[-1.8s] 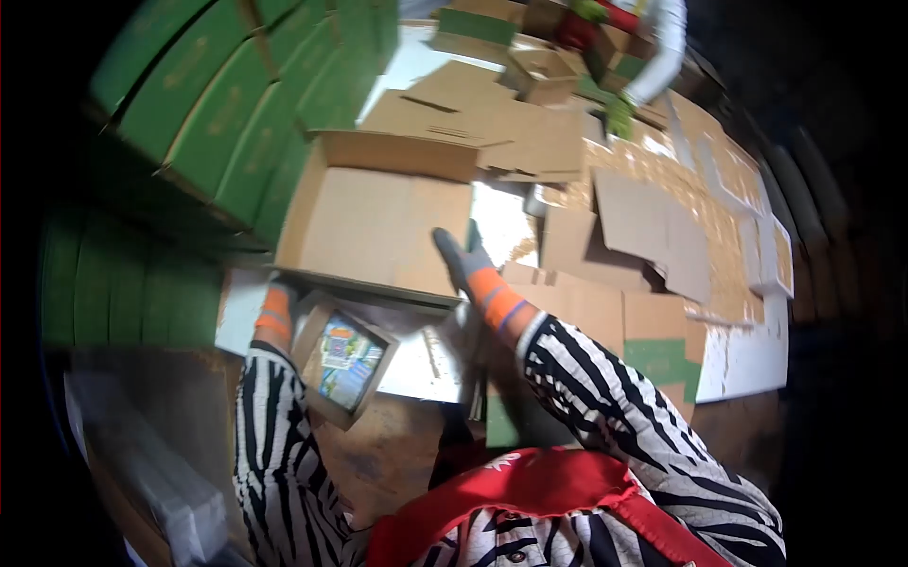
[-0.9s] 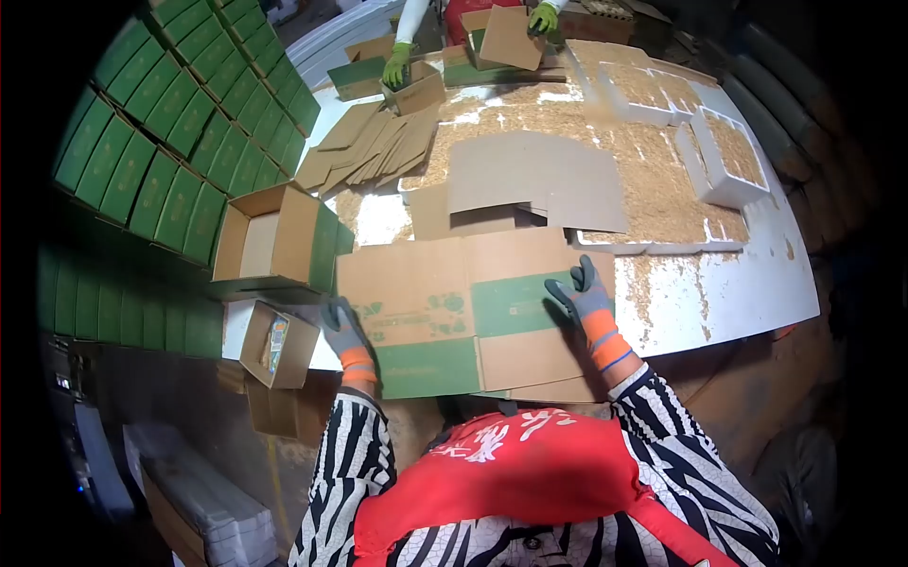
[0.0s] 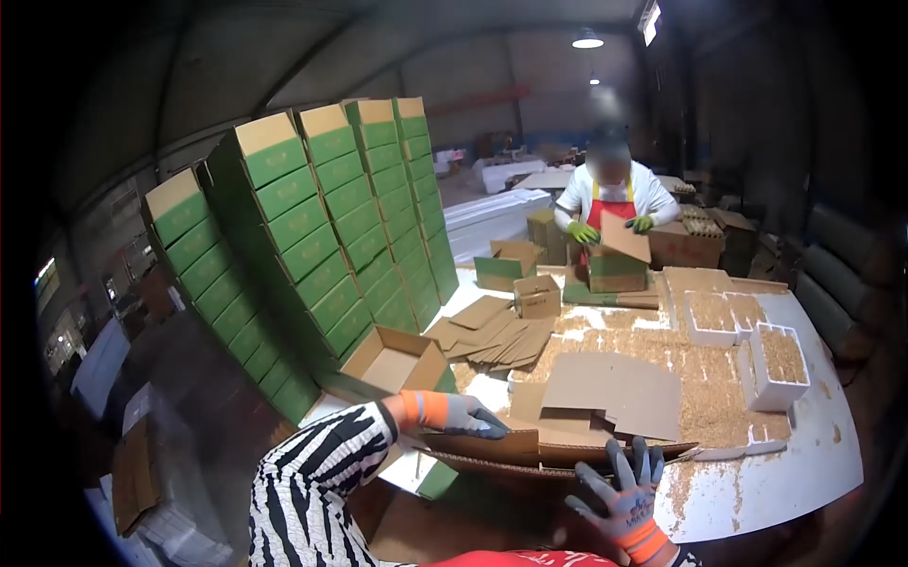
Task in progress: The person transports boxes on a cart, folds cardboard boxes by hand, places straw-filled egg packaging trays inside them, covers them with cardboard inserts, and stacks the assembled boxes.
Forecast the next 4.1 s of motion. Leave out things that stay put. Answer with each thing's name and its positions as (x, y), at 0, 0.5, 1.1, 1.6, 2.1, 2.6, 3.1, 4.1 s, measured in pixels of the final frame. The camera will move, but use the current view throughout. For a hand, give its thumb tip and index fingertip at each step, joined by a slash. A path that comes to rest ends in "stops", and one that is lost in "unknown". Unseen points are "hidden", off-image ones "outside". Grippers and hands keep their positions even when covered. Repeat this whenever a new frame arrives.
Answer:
green and brown cardboard box: (532, 461) (518, 453) (505, 463) (529, 437) (507, 477) (521, 464) (520, 459) (535, 454)
straw-filled white foam tray: (776, 364) (776, 364) (776, 364) (776, 364) (778, 360) (763, 373) (701, 386) (531, 456)
left hand: (495, 433)/(502, 425) (502, 465)/(505, 450) (483, 424)/(452, 402) (438, 411)/(454, 406) (464, 435)/(467, 420) (478, 427)/(480, 427) (468, 433)/(473, 434) (511, 457)/(510, 445)
right hand: (573, 501)/(584, 471) (550, 512)/(539, 481) (552, 487)/(552, 456) (574, 488)/(577, 471) (752, 389)/(775, 380) (767, 393)/(788, 390) (741, 410)/(739, 397) (583, 430)/(595, 421)

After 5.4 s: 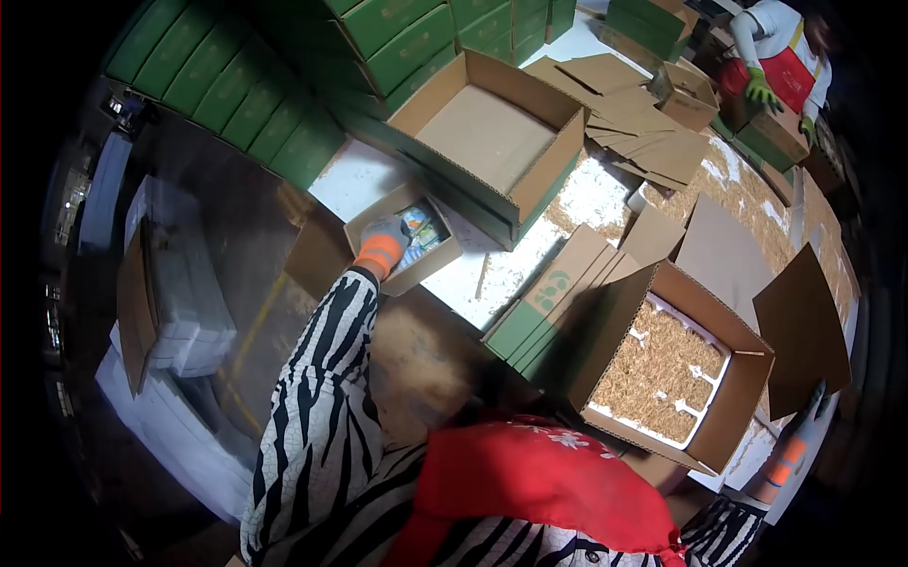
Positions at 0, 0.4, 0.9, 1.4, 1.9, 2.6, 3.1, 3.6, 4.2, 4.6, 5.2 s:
green and brown cardboard box: (670, 369) (670, 369) (670, 369) (687, 373) (652, 353) (601, 149) (492, 106) (507, 100) stops
green and brown cardboard box: (556, 305) (556, 305) (556, 305) (556, 305) (556, 305) (556, 305) (556, 305) (620, 358) (617, 353) (708, 356) (682, 372)
flat cardboard insert sheet: (802, 329) (842, 353) (699, 331) (683, 365) (654, 359) hidden hidden hidden hidden hidden hidden
small colorful printed leaflet: (416, 231) (452, 192) hidden hidden hidden hidden hidden hidden hidden hidden hidden
left hand: (408, 236)/(401, 234) (435, 229)/(445, 213) (621, 364)/(628, 329) (653, 406)/(666, 379) (601, 370)/(580, 319) (367, 122)/(402, 122) (410, 172)/(403, 160) (529, 271)/(502, 231) (584, 315)/(563, 279) (711, 344)/(743, 303) (736, 327)/(727, 304)
right hand: (817, 388)/(824, 379) (844, 430)/(847, 410) (758, 394)/(789, 364) (698, 427)/(701, 397) (693, 400)/(710, 374) (665, 204)/(647, 190) (553, 119)/(576, 122) (721, 379)/(748, 374) (709, 411)/(729, 401) (777, 426)/(788, 406) (707, 507)/(739, 492)

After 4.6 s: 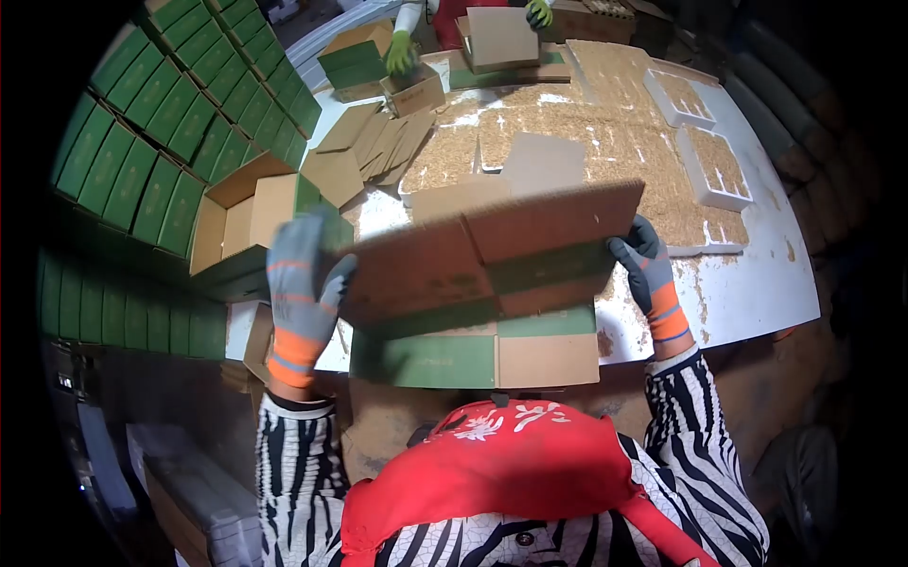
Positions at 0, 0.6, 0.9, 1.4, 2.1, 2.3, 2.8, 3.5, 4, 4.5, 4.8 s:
green and brown cardboard box: (485, 258) (446, 290) (422, 298) (411, 295) (439, 282) (441, 298) (452, 302) (449, 304) (448, 300) (437, 295) (441, 362)
straw-filled white foam tray: (616, 213) (616, 213) (616, 213) (616, 213) (616, 213) (616, 213) (616, 213) (614, 205) (635, 195) (568, 230) (444, 283)
left hand: (336, 264)/(316, 226) (342, 239)/(352, 228) (312, 249)/(299, 236) (382, 304)/(370, 268) (317, 276)/(346, 271) (355, 279)/(364, 267) (369, 271)/(369, 268) (363, 280)/(368, 274) (369, 271)/(375, 265) (381, 280)/(384, 259) (359, 265)/(390, 259)
right hand: (610, 247)/(614, 219) (510, 381)/(517, 344) (519, 404)/(551, 383) (447, 295)/(426, 254) (515, 373)/(524, 352) (559, 329)/(545, 304) (643, 188)/(664, 182) (609, 234)/(621, 231) (651, 218)/(665, 232) (665, 251)/(638, 228) (505, 262)/(522, 218)

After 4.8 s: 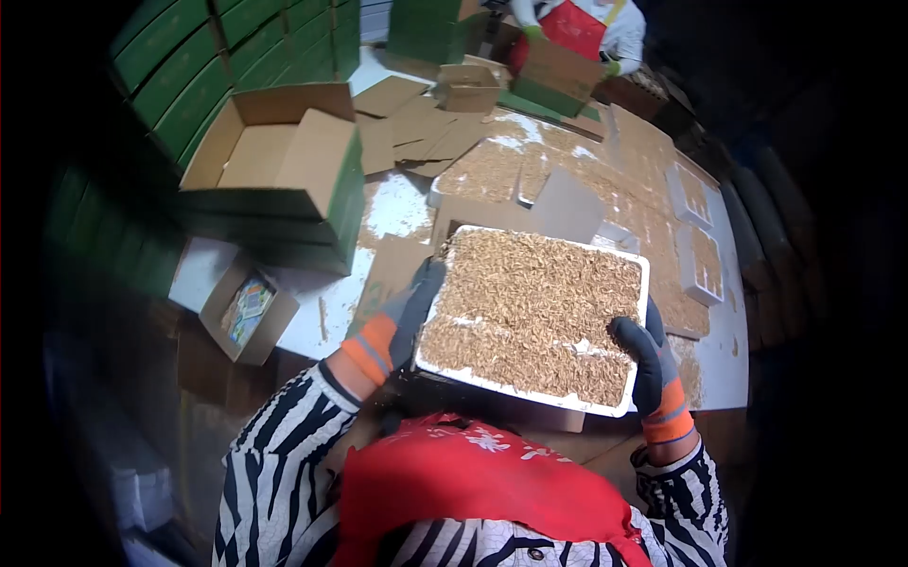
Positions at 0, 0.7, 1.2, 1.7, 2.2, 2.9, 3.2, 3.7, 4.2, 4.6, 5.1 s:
green and brown cardboard box: (482, 390) (523, 331) (523, 331) (523, 331) (523, 331) (523, 331) (533, 331) (537, 328) (505, 326) (535, 323) (383, 108)
straw-filled white foam tray: (532, 319) (515, 330) (515, 330) (515, 330) (515, 330) (515, 330) hidden hidden hidden hidden hidden
flat cardboard insert sheet: (567, 206) (567, 206) (596, 209) (640, 193) (663, 194) (539, 288) (535, 332) (539, 336) (508, 333) (543, 331) hidden
left hand: (440, 268)/(460, 270) (262, 301)/(244, 297) (257, 308)/(242, 305) (249, 300)/(238, 298) (245, 306)/(235, 304) (475, 330)/(482, 303) (471, 311)/(432, 275) (457, 321)/(455, 282) (458, 335)/(432, 319) (477, 324)/(449, 290) (170, 194)/(195, 188)
right hand: (630, 326)/(630, 288) (630, 233)/(625, 230) (606, 224)/(603, 224) (664, 226)/(658, 223) (683, 224)/(680, 220) (594, 342)/(575, 319) (556, 382)/(539, 344) (565, 353)/(550, 310) (563, 334)/(570, 298) (602, 332)/(590, 308) (453, 133)/(438, 130)

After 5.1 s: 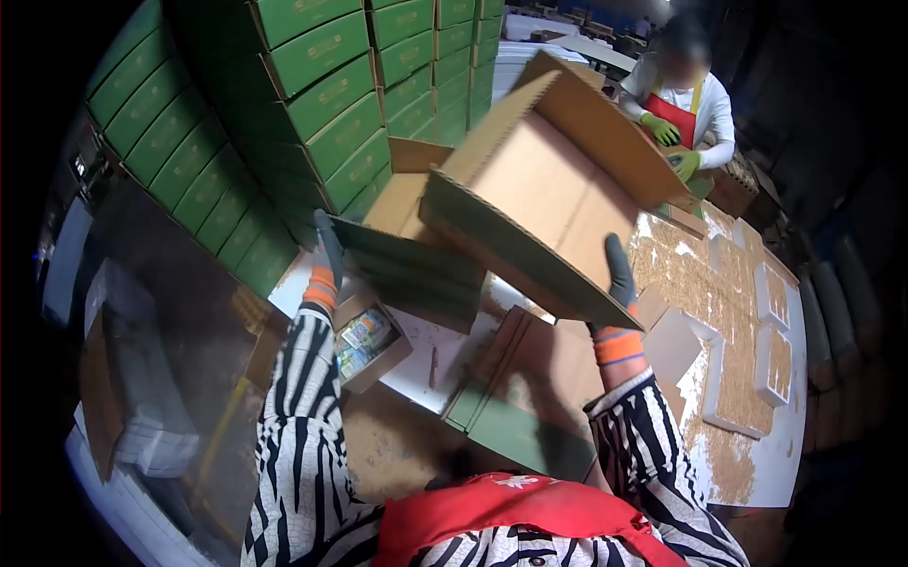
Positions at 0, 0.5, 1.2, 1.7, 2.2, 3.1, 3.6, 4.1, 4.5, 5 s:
green and brown cardboard box: (546, 198) (423, 175) (428, 167) stops
green and brown cardboard box: (532, 390) (532, 390) (603, 407) (662, 432) (663, 430) (640, 413) (659, 381) (582, 406) (593, 395) (587, 396)
straw-filled white foam tray: (775, 363) (775, 363) (775, 363) (775, 363) (775, 363) (775, 363) (775, 363) (775, 363) (774, 370) (736, 399)
left hand: (316, 213)/(337, 213) (338, 232)/(333, 222) (518, 367)/(495, 338) (596, 410)/(591, 401) (605, 365)/(612, 350) (613, 393)/(612, 339) (596, 389)/(582, 342) (541, 355)/(539, 342) (544, 358)/(538, 346) (539, 355)/(533, 349)
right hand: (613, 243)/(595, 234) (508, 211)/(503, 205) (687, 422)/(690, 414) (694, 433)/(736, 392) (696, 499)/(724, 479) (672, 416)/(697, 376) (736, 410)/(716, 391) (733, 416)/(739, 401) (761, 387)/(768, 386) (743, 429)/(749, 428)

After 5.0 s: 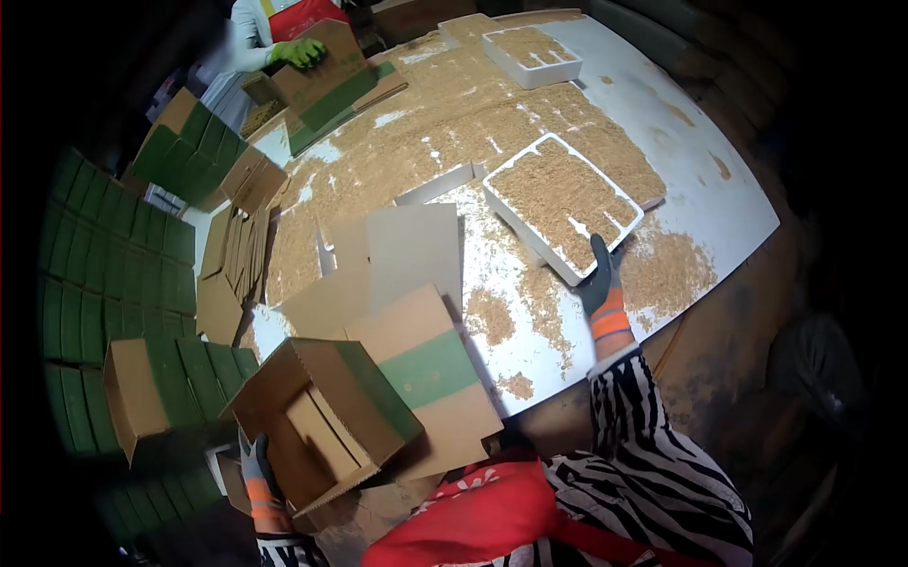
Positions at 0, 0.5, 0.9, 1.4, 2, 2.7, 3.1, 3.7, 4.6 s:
green and brown cardboard box: (324, 422) (300, 438) (351, 491) (316, 415) (314, 411) (314, 411) (314, 411) (315, 413) (341, 392)
straw-filled white foam tray: (562, 206) (362, 335) (294, 429) (318, 415) (318, 415) (318, 415) (318, 415) hidden hidden
flat cardboard insert sheet: (414, 252) (414, 252) (414, 252) (414, 252) (415, 191) (399, 214) (264, 417) (314, 419) (336, 403)
left hand: (260, 438)/(264, 428) (241, 439)/(252, 423) (226, 456)/(247, 437) (242, 446)/(246, 432) (249, 474)/(245, 475) (232, 476)/(233, 474) (241, 467)/(224, 451) (266, 474)/(244, 457) (285, 456)/(274, 433)
right hand: (584, 251)/(604, 231) (456, 417)/(435, 387) (283, 462)/(290, 391) (330, 342)/(325, 321) (424, 186)/(434, 170) (425, 229)/(440, 200) (271, 473)/(250, 463) (320, 470)/(280, 449) (334, 401)/(337, 366)

